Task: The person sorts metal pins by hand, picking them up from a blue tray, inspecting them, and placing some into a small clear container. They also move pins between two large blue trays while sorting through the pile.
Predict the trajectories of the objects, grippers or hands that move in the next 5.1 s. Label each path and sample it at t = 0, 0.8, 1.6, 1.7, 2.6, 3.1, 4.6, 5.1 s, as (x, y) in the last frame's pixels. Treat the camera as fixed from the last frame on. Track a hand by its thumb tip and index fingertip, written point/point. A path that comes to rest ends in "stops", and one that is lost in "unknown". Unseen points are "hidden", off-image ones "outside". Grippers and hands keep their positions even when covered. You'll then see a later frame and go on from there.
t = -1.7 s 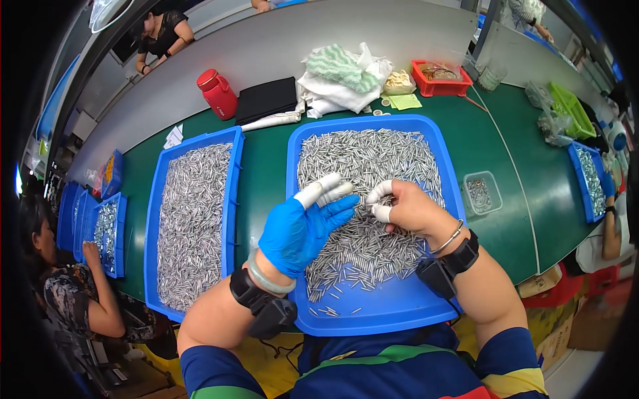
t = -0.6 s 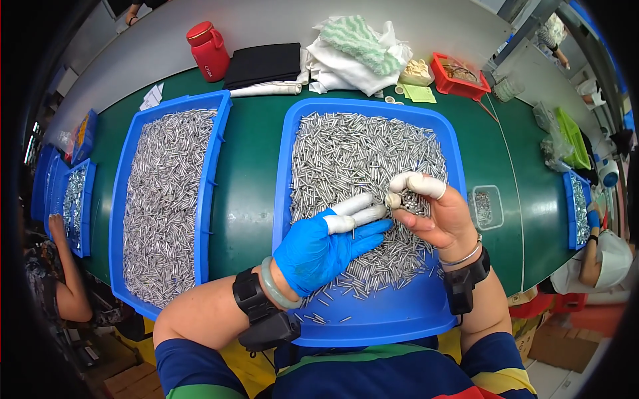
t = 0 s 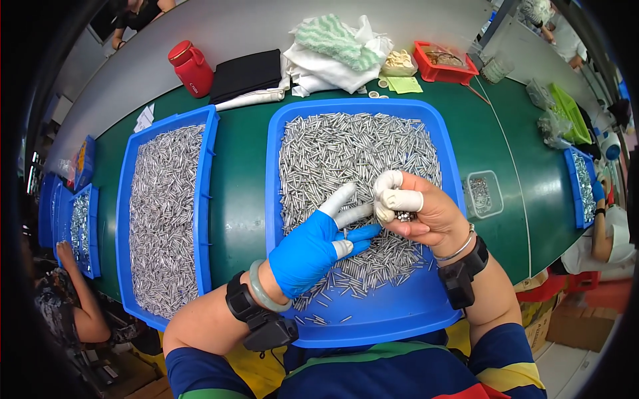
handful of metal pins: (403, 214) hidden (510, 200) (511, 201) (389, 221) (392, 229) (394, 236) (398, 236)
left hand: (349, 250)/(350, 190) (339, 248)/(346, 182) (344, 240)/(353, 201) (344, 239)/(355, 203) (327, 201)/(364, 210) (329, 201)/(369, 205) stops
right hand: (390, 195)/(378, 199) (350, 229)/(344, 227) (502, 178)/(494, 179) (503, 178)/(494, 179) (385, 201)/(352, 202) (383, 211)/(351, 207) (383, 228)/(349, 213) (389, 230)/(350, 210)

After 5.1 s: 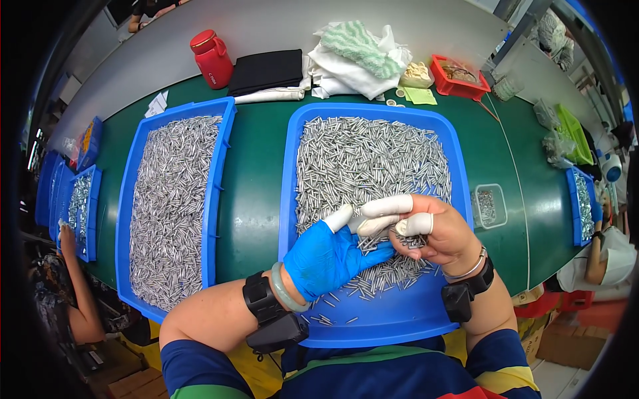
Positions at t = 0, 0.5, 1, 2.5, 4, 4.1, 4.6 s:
handful of metal pins: (412, 239) (420, 228) (412, 243) (412, 209) (408, 231) (410, 239) (416, 236)
right hand: (404, 233)/(368, 211) (420, 218)/(384, 193) (401, 230)/(364, 207) (430, 168)/(384, 170) (407, 217)/(375, 210) (401, 225)/(371, 220) (404, 222)/(372, 208)

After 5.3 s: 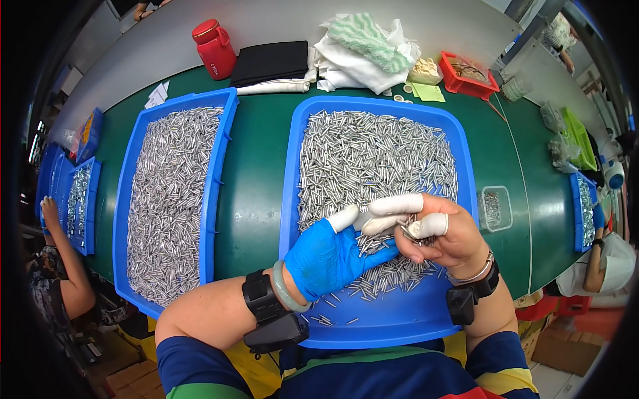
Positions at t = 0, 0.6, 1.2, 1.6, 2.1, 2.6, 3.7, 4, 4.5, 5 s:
handful of metal pins: (417, 235) hidden hidden hidden (453, 196) (432, 199) (421, 200) (422, 201) (425, 207) (416, 211)
small bunch of metal pins: (374, 242) (374, 245) (371, 247) (374, 244) (363, 236) (363, 241) (332, 226) (190, 171) hidden hidden
left hand: (354, 206)/(389, 207) (357, 206)/(388, 211) (355, 208)/(390, 213) (358, 208)/(388, 209) (343, 203)/(383, 204) (347, 208)/(387, 208) (310, 197)/(353, 189) (159, 158)/(193, 134) (176, 151)/(208, 125) (361, 191)/(384, 185)
right hand: (416, 232)/(377, 209) (388, 231)/(377, 221) (385, 244)/(384, 235) (398, 211)/(385, 209) (462, 158)/(445, 145) (447, 161)/(420, 153) (453, 158)/(399, 159) (456, 157)/(400, 160) (431, 193)/(395, 166) (413, 211)/(388, 170)

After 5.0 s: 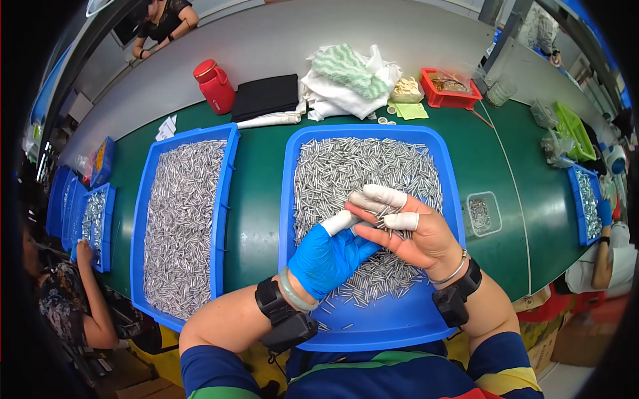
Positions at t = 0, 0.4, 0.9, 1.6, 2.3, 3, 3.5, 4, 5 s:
handful of metal pins: (392, 223) (405, 222) hidden hidden hidden (380, 218) (385, 215) (385, 216) (391, 215)
left hand: (344, 209)/(366, 203) (340, 211)/(377, 210) (337, 210)/(368, 209) (337, 216)/(369, 213) (337, 217)/(368, 213) (349, 225)/(380, 219) (349, 223)/(377, 216) (346, 220)/(373, 214) (345, 220)/(371, 216)
right hand: (389, 223)/(365, 189) (404, 206)/(379, 186) (366, 229)/(356, 221) (363, 241)/(357, 232) (496, 209)/(493, 205) (400, 178)/(371, 187) (416, 184)/(384, 182) (404, 231)/(381, 182) (405, 229)/(386, 178)

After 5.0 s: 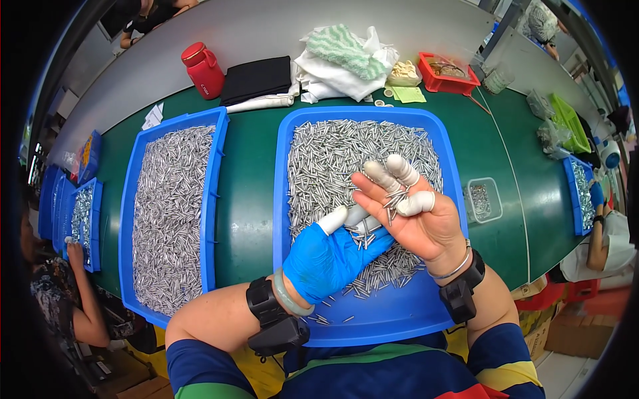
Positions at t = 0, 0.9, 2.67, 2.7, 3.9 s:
handful of metal pins: (395, 199) (393, 202) (372, 224) stops
left hand: (345, 205)/(372, 201) (348, 209)/(372, 201) (338, 200)/(360, 199) stops
right hand: (410, 214)/(390, 159) (405, 220)/(391, 160) (387, 226)/(344, 201) (386, 225)/(344, 201) (396, 218)/(343, 203)

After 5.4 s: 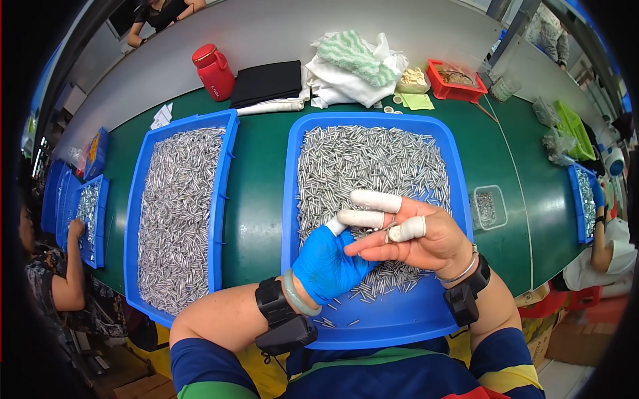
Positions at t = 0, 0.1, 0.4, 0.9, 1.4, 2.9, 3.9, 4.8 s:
handful of metal pins: (386, 236) (383, 237) (378, 238) (371, 239) (364, 239) (336, 202) hidden (351, 221)
left hand: (348, 210)/(376, 206) (348, 212)/(377, 208) (352, 215)/(383, 211) (352, 213)/(387, 211) (348, 213)/(375, 211) (307, 172)/(349, 166) unknown
right hand: (400, 236)/(354, 197) (396, 238)/(354, 198) (403, 228)/(355, 190) (401, 223)/(356, 192) (459, 178)/(417, 170) (379, 281)/(369, 232) (420, 165)/(408, 173) (414, 165)/(400, 178)

